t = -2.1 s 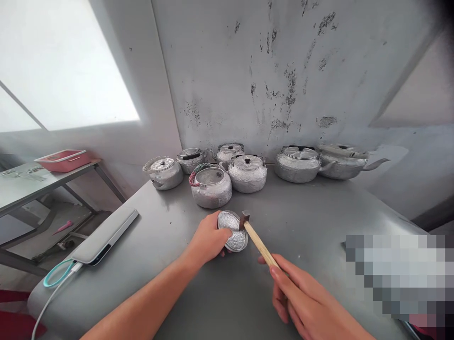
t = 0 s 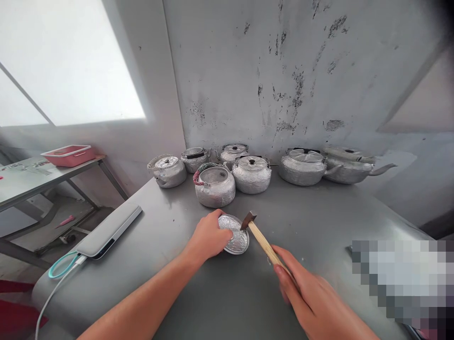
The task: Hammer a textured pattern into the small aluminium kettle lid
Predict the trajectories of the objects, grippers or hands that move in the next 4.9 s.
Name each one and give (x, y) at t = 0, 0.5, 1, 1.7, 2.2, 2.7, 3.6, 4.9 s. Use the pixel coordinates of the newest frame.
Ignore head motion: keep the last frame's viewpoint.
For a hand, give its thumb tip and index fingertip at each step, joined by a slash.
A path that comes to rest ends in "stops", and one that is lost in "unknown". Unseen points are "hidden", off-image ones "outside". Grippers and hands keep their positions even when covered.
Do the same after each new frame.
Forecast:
small hammer with wooden handle: (271, 253) (272, 250) (270, 253) (270, 253) (269, 253) (269, 253) (267, 254) (279, 247)
right hand: (277, 266)/(267, 258) (275, 267)/(261, 252) (275, 267)/(262, 259) (274, 266)/(265, 271) (275, 268)/(264, 275) (275, 266)/(262, 267) (273, 266)/(261, 269) (282, 266)/(278, 276)

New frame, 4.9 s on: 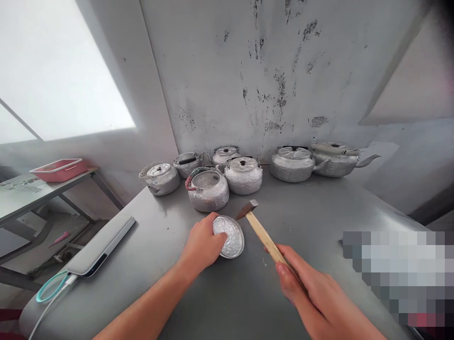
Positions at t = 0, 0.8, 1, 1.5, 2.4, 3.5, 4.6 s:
small hammer with wooden handle: (271, 247) (267, 257) (266, 256) (266, 251) (263, 253) (263, 255) (267, 252)
right hand: (275, 266)/(272, 277) (271, 271)/(268, 285) (273, 271)/(273, 288) (273, 268)/(262, 268) (269, 268)/(263, 275) (269, 267)/(272, 288) (274, 267)/(276, 285)

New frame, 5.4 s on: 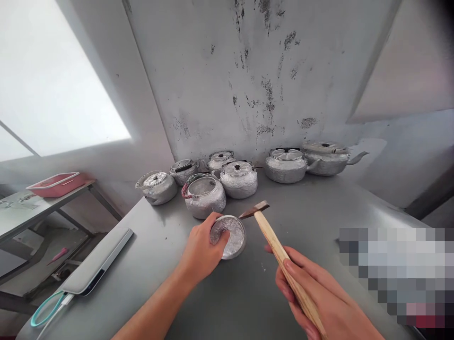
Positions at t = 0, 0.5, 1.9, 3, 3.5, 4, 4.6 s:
small round aluminium kettle lid: (228, 237) (241, 246) (223, 239) (224, 242) stops
small hammer with wooden handle: (279, 253) (292, 254) (269, 251) (258, 260) (261, 260) (263, 260) hidden
left hand: (225, 232)/(226, 226) (226, 254)/(242, 263) (220, 232)/(220, 225) (215, 242)/(220, 235) (217, 243)/(222, 223) stops
right hand: (281, 256)/(273, 266) (283, 248)/(271, 242) (269, 263)/(265, 276) (261, 271)/(265, 287) unknown

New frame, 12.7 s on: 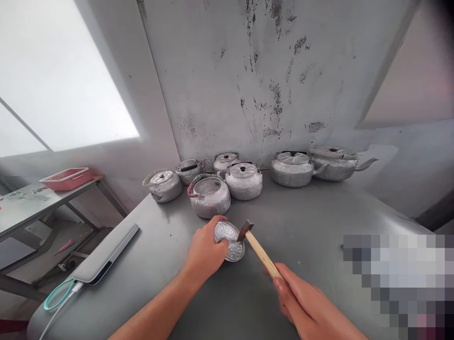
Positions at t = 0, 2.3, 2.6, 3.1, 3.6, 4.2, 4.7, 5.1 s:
small round aluminium kettle lid: (229, 242) (235, 243) (238, 248) (235, 250) (235, 249) (237, 246) (237, 250) (239, 248)
small hammer with wooden handle: (267, 262) (284, 222) (278, 234) (283, 233) (273, 232) (275, 231) (279, 231) (280, 231)
left hand: (222, 241)/(229, 223) (228, 221)/(234, 229) (233, 227)/(234, 238) (230, 237)/(233, 229) (237, 241)/(235, 220) (250, 274)/(236, 224) (253, 277)/(240, 233) (252, 274)/(240, 224)
right hand: (273, 274)/(278, 299) (264, 238)/(268, 230) (267, 230)/(263, 230) (275, 235)/(274, 245) (274, 240)/(281, 254) (277, 237)/(287, 252) (281, 235)/(298, 254) (279, 234)/(302, 253)

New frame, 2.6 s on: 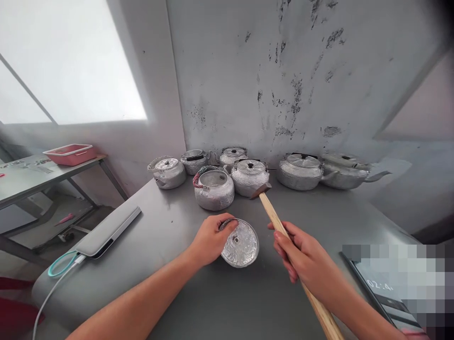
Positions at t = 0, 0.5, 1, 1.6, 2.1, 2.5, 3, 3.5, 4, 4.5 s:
small round aluminium kettle lid: (239, 243) (235, 244) (236, 243) (237, 240) (237, 244) (240, 242) (232, 234) (237, 236) (237, 248) (230, 257)
small hammer with wooden handle: (282, 234) (287, 234) (277, 232) (279, 231) (283, 231) (284, 232) (295, 231) (284, 238) (293, 239) (291, 240)
left hand: (237, 222)/(237, 233) (232, 231)/(235, 223) (239, 236)/(238, 216) (249, 268)/(238, 219) (251, 271)/(242, 229) (250, 269)/(243, 220) (233, 217)/(237, 219) (241, 241)/(243, 220) (234, 253)/(238, 228) (231, 217)/(234, 219)
right hand: (273, 229)/(266, 228) (279, 235)/(276, 244) (277, 239)/(282, 253) (280, 237)/(287, 252) (284, 235)/(299, 255) (283, 234)/(303, 255) (286, 235)/(310, 253) (277, 242)/(291, 255) (281, 240)/(297, 256) (281, 242)/(297, 260)

